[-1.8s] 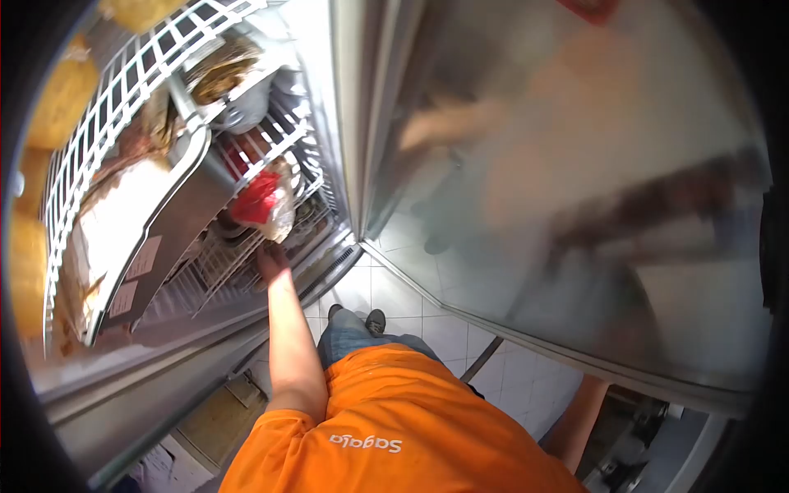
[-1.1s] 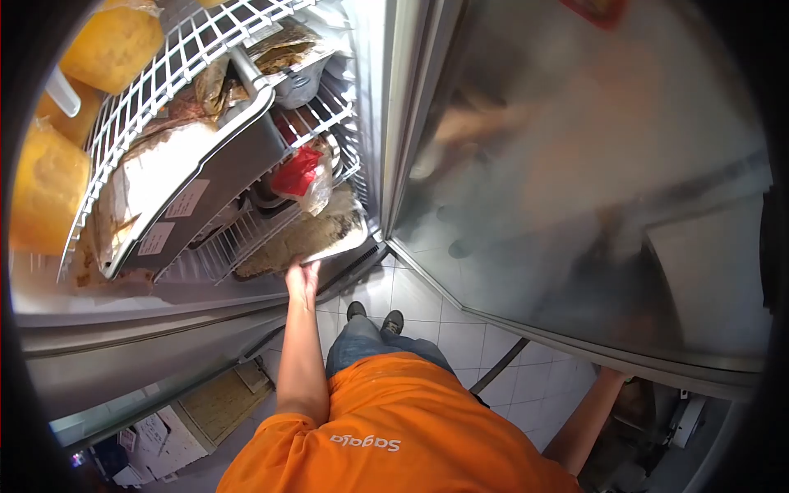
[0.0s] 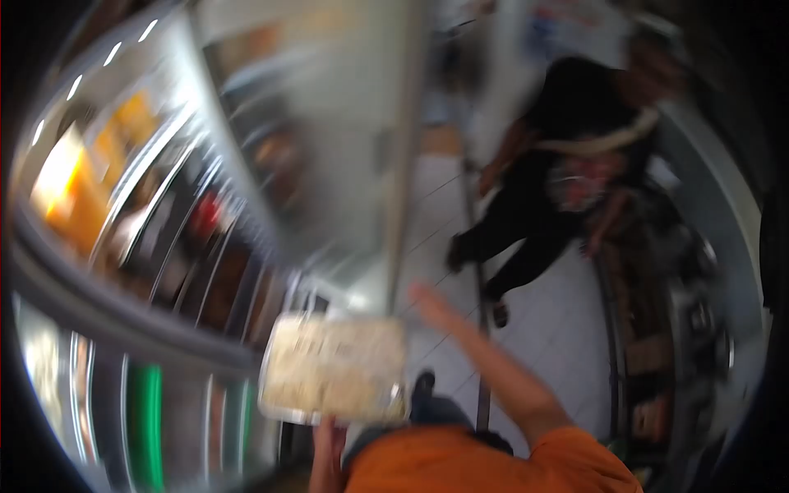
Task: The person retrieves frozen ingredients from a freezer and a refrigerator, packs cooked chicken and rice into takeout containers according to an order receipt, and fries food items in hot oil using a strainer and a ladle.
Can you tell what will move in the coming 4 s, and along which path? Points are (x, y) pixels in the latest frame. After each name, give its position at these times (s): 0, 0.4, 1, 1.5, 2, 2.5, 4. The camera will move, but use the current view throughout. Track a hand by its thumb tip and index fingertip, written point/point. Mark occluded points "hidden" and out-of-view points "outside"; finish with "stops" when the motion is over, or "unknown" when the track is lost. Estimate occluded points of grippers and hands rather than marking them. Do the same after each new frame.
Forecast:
glass refrigerator door: (314, 142) (239, 265) stops
plastic-wrapped tray of breaded food: (334, 367) (427, 414) (625, 430) (682, 428) (691, 422) (691, 419) (694, 416)
left hand: (334, 414)/(332, 405) (406, 451)/(403, 443) (599, 443)/(599, 439) (675, 429)/(674, 429) (690, 420)/(687, 420) (688, 420)/(685, 422) (544, 472)/(534, 464)
right hand: (413, 295)/(411, 288) (485, 435)/(477, 432) (621, 489)/(611, 483) outside outside (668, 489)/(664, 489) (702, 438)/(706, 411)

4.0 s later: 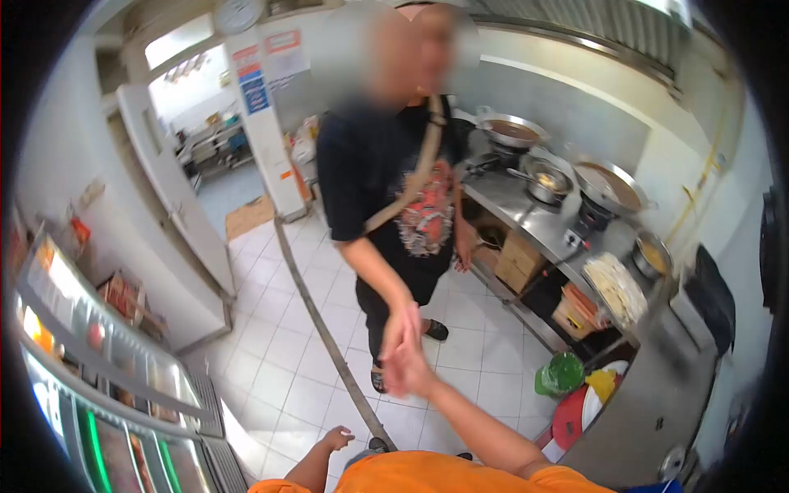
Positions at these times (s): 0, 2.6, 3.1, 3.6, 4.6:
left hand: (356, 438)/(349, 434) (257, 270)/(260, 272) (347, 219)/(347, 223) (439, 177)/(439, 181) (469, 169)/(468, 172)
right hand: (407, 347)/(423, 303) (359, 323)/(366, 332) (409, 351)/(404, 362) (348, 318)/(342, 323) (434, 264)/(435, 268)

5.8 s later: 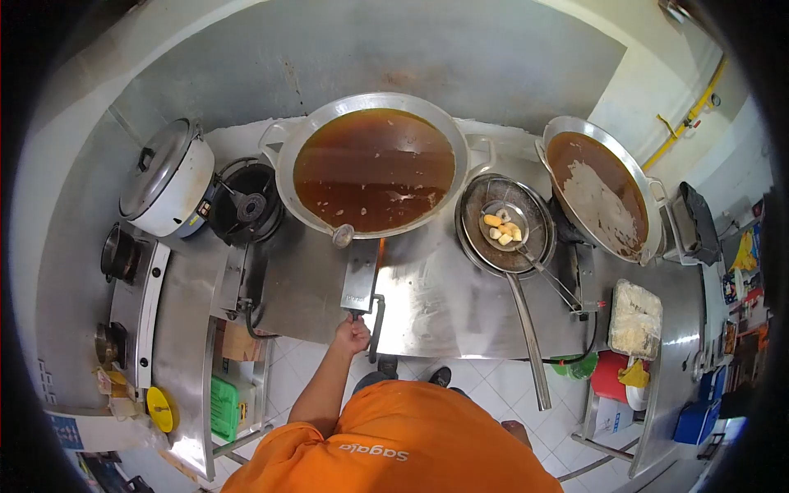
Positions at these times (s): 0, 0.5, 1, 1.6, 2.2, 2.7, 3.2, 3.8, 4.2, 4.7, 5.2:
large mesh strainer with thick steel handle: (505, 224) (505, 224) (505, 224) (505, 224) (490, 232) (514, 231) (517, 233) (507, 254) (503, 254) (477, 260) (477, 260)
small fine-mesh skimmer: (503, 228) (503, 228) (503, 228) (503, 228) (533, 255) (520, 267) (525, 274) (539, 237) (529, 156) (429, 147) (350, 173)
small fried food pieces: (502, 229) (502, 229) (502, 229) (502, 229) (531, 256) (516, 267) (519, 276) (516, 265) (507, 260) (489, 263) (489, 263)
left hand: (348, 313)/(361, 319) (329, 236)/(278, 224) (313, 230)/(279, 227) (538, 331)/(542, 341) (443, 363)/(437, 350) (426, 377)/(429, 354) (422, 371)/(423, 347) (439, 359)/(438, 357) (431, 353)/(435, 352) (325, 332)/(345, 333) (270, 356)/(281, 356)
right hand: (504, 424)/(502, 422) (512, 420)/(510, 418) (558, 387)/(554, 385) (567, 307)/(562, 304) (557, 338)/(551, 325) (526, 365)/(525, 345) (527, 365)/(529, 349) (554, 354)/(559, 330) (575, 287)/(572, 267) (433, 198)/(433, 201) (358, 204)/(353, 199)

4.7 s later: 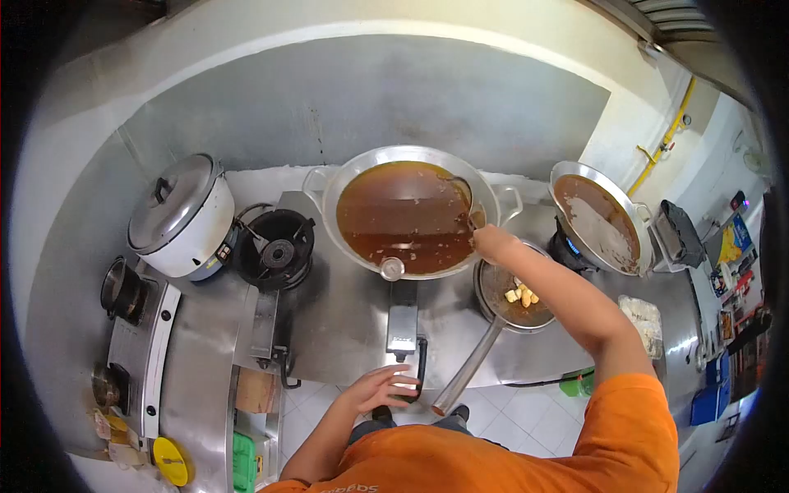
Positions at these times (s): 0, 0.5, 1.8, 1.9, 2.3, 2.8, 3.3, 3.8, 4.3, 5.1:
large mesh strainer with thick steel handle: (515, 292) (515, 292) (530, 292) (528, 297) (524, 306) (515, 296) (506, 301) (498, 306) (510, 301) (519, 301)
small fine-mesh skimmer: (460, 197) (385, 221) (553, 225) (551, 234) (541, 278) (523, 189) (438, 217) (361, 216) (403, 212) (547, 270)
small fried food pieces: (521, 295) (521, 295) (525, 301) (523, 306) (517, 315) (512, 304) (508, 302) (500, 307) (512, 303) (514, 309)
left hand: (395, 369)/(410, 369) (316, 403)/(325, 402) (480, 374)/(479, 373) (472, 380)/(477, 377) (449, 397)/(462, 392) (443, 391)/(458, 384) (447, 382)/(450, 380) (441, 382)/(448, 379) (432, 380)/(449, 378) (421, 387)/(451, 381)
right hand: (482, 241)/(481, 243) (421, 248)/(412, 243) (578, 325)/(582, 304) (579, 335)/(580, 311) (572, 353)/(570, 330) (570, 278)/(567, 257) (460, 263)/(462, 262) (424, 268)/(415, 254) (487, 268)/(476, 251) (578, 356)/(576, 333)

